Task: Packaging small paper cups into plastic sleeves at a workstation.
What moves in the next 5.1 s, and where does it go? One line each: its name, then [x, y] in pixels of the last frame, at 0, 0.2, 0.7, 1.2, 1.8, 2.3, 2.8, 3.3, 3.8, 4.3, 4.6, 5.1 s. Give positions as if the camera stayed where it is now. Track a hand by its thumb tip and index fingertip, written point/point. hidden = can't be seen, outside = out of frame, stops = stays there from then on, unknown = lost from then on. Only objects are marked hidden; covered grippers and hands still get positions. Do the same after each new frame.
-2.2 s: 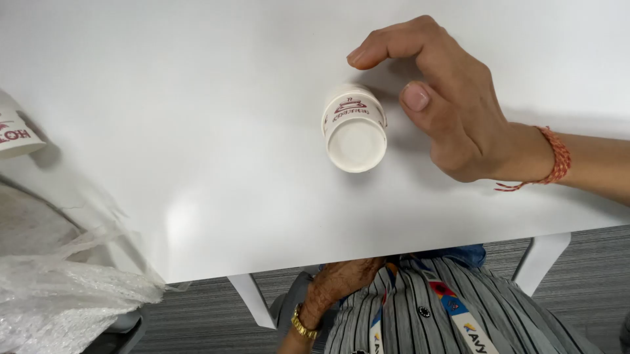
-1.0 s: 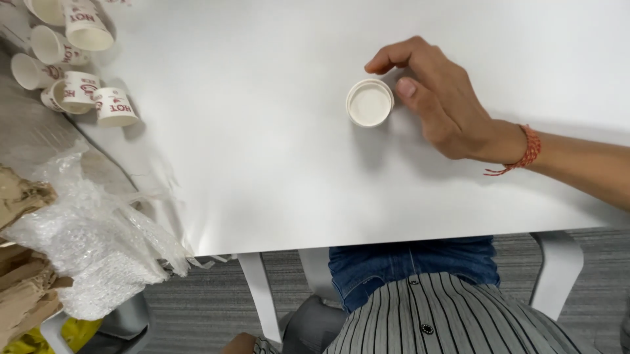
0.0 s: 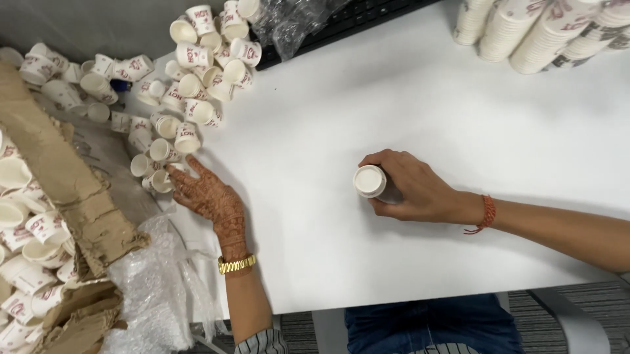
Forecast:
stack of upside-down paper cups: [370, 182] [372, 179] [373, 180] [373, 184] [376, 183] [375, 176] [374, 179] [372, 178] [378, 176] [391, 195] [382, 183] [375, 167]
white paper cup with red print: [178, 172] [179, 169] [220, 205] [376, 180] [375, 183] [377, 174] [374, 178] hidden hidden hidden hidden hidden
white paper cup with red print: [178, 171] [178, 171] [178, 171] [178, 171] [182, 164] [185, 158] [319, 163] [373, 175] [379, 172] hidden hidden hidden
white paper cup with red print: [161, 181] [161, 181] [161, 181] [161, 181] [161, 181] [161, 181] [161, 181] [161, 181] [320, 107] [386, 189] [378, 167] [371, 161]
left hand: [217, 184]/[183, 158] [210, 184]/[179, 164] [236, 206]/[210, 199] [391, 190]/[375, 158] [214, 147]/[178, 140] [200, 163]/[174, 144] [329, 172]/[302, 164] [370, 185]/[349, 156] [333, 108]/[311, 87] [402, 189]/[392, 165] [397, 157]/[376, 151] [388, 153]/[370, 145]
right hand: [373, 203]/[365, 168] [375, 202]/[368, 166] [377, 201]/[369, 166] [377, 209]/[376, 174] [376, 207]/[369, 172] [378, 198]/[370, 166] [377, 203]/[368, 168] [378, 206]/[367, 167] [379, 198]/[372, 167] [385, 204]/[376, 172] [373, 205]/[374, 184] [369, 198]/[371, 166]

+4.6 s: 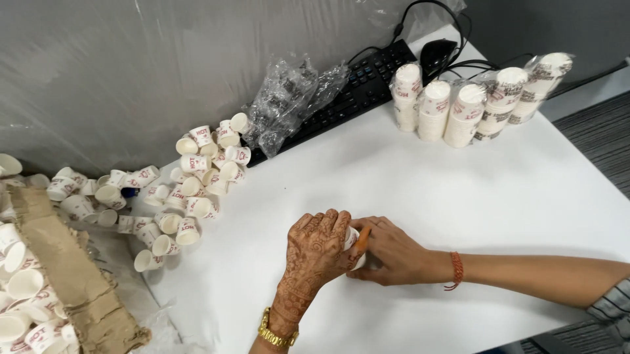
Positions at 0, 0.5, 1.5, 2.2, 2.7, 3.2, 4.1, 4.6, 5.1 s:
stack of upside-down paper cups: [355, 256] [346, 242] [349, 251] [349, 242] [344, 248] stops
white paper cup with red print: hidden hidden hidden [228, 176] [281, 195] [343, 240] [343, 245] hidden hidden
white paper cup with red print: hidden hidden hidden hidden [233, 206] [233, 206] [261, 205] [327, 247] [334, 250]
left hand: [363, 231]/[344, 227] [354, 228]/[337, 223] [245, 206]/[220, 191] [241, 182]/[217, 180] [297, 197]/[268, 192] [352, 249]/[339, 234] [277, 209]/[266, 208] [356, 253]/[328, 247] [266, 199]/[242, 185]
right hand: [351, 278]/[350, 258] [348, 272]/[344, 240] [348, 274]/[343, 235] [347, 266]/[343, 232] [344, 271]/[341, 234] [354, 271]/[343, 232] [346, 272]/[342, 234] [353, 273]/[341, 234] [346, 272]/[341, 235]

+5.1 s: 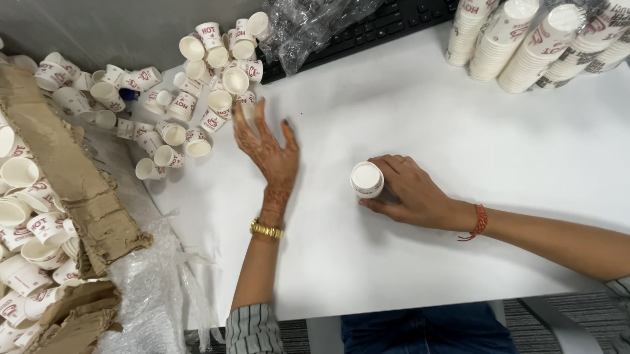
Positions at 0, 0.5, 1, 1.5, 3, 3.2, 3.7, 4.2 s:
white paper cup with red print: [245, 103] [264, 107] [373, 186] [364, 178] hidden hidden hidden hidden
white paper cup with red print: hidden [255, 83] [255, 83] hidden [379, 143] [383, 145] [421, 98] [405, 129]
white paper cup with red print: hidden hidden hidden hidden hidden hidden [334, 124] [351, 131]
left hand: [288, 120]/[263, 101] [276, 112]/[258, 109] [388, 189]/[372, 178] [262, 132]/[228, 121] [371, 172]/[371, 130] [370, 169]/[370, 129] [343, 139]/[325, 123] [356, 143]/[343, 123]
right hand: [365, 205]/[365, 168] [364, 205]/[367, 166] [376, 208]/[368, 173] [362, 207]/[364, 168] [388, 159]/[382, 126] [387, 159]/[380, 135] [419, 115]/[427, 88] [394, 142]/[397, 109]

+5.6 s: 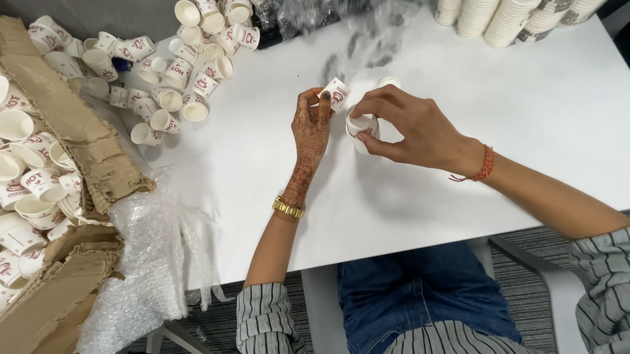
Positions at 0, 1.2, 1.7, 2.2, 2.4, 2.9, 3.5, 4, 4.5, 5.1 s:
white paper cup with red print: [389, 85] [389, 85] [389, 85] [389, 85] [388, 101] [387, 99] [390, 92] [394, 106] stops
white paper cup with red print: [335, 94] [314, 94] [314, 91] [287, 72] [290, 89] [303, 93] [307, 95] [309, 98] [287, 90] [265, 84]
bunch of clear printed plastic sleeves: [340, 25] [295, 18] [287, 15] [292, 10] stops
left hand: [326, 95]/[323, 93] [310, 102]/[303, 90] [312, 91]/[303, 80] [294, 82]/[277, 73] [293, 94]/[277, 88] [317, 98]/[292, 84] [319, 96]/[299, 85] [315, 98]/[291, 83] [300, 101]/[271, 85] [272, 86]/[255, 79]
right hand: [363, 139]/[359, 115] [328, 58]/[341, 22] [334, 53]/[320, 37] [400, 83]/[397, 66] [390, 117]/[389, 82] [387, 118]/[385, 86] [383, 113]/[380, 79] [383, 132]/[398, 70] [383, 122]/[383, 93] [373, 115]/[375, 93]

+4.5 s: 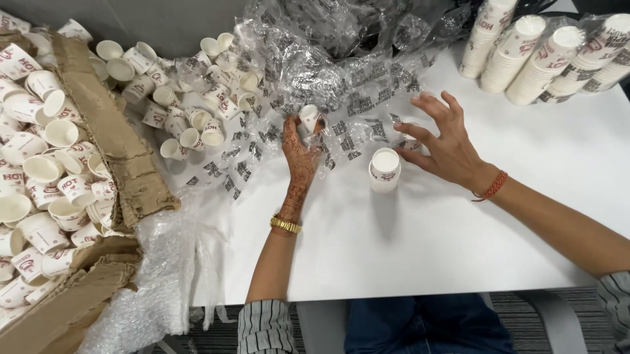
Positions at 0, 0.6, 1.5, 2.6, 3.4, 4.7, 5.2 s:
stack of upside-down paper cups: [385, 170] [385, 170] [385, 170] [385, 170] [385, 170] [389, 182] [387, 174]
white paper cup with red print: [408, 144] [408, 144] [408, 144] [408, 144] [408, 144] [393, 171] [388, 165]
white paper cup with red print: [310, 119] [291, 112] [294, 22] [207, 65] [306, 114] hidden hidden
bunch of clear printed plastic sleeves: [315, 84] [315, 84] [317, 37] [315, 77] [307, 59] [337, 72] [337, 72]
left hand: [321, 130]/[297, 114] [297, 115]/[283, 107] [304, 32]/[270, 11] [219, 68]/[197, 65] [316, 116]/[294, 111] [397, 192]/[383, 159] [219, 118]/[200, 111]
right hand: [397, 156]/[398, 129] [387, 148]/[391, 129] [336, 19]/[324, 4] [373, 46]/[373, 46] [335, 103]/[324, 94] [397, 189]/[380, 154] [383, 194]/[373, 150]

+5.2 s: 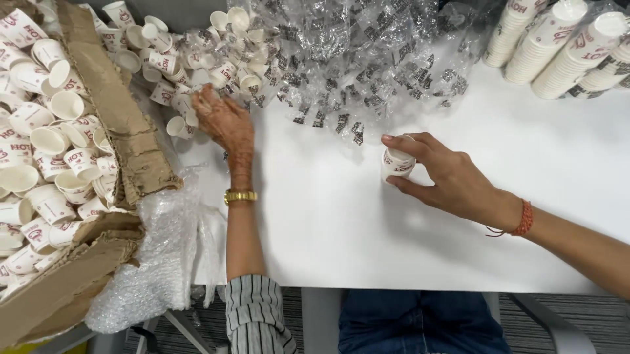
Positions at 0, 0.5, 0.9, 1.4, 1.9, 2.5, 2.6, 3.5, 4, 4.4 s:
stack of upside-down paper cups: [398, 163] [404, 160] [409, 167] [409, 167] [420, 159] [412, 165] [412, 174] [414, 190] [405, 179] [409, 184]
white paper cup with red print: [400, 154] [405, 153] [409, 162] [409, 162] hidden hidden hidden hidden hidden hidden
white paper cup with red print: hidden [190, 90] [358, 92] [379, 121] [423, 153] [413, 163] [411, 171] hidden hidden hidden
white paper cup with red print: hidden hidden [378, 105] [446, 109] [484, 111] [462, 112] [449, 126] [417, 194] [404, 172] [409, 181]
left hand: [229, 94]/[210, 85] [208, 90]/[179, 75] [359, 107]/[345, 75] [388, 138]/[370, 91] [443, 177]/[444, 124] [432, 177]/[417, 141] [435, 185]/[408, 139] [379, 189]/[373, 143] [359, 150]/[361, 143] [362, 156]/[358, 132]
right hand: [392, 184]/[385, 137] [396, 185]/[390, 138] [401, 191]/[410, 112] [443, 143]/[449, 85] [474, 142]/[471, 108] [454, 143]/[478, 71] [444, 161]/[460, 91] [452, 204]/[427, 126] [405, 206]/[388, 170] [415, 208]/[384, 175]

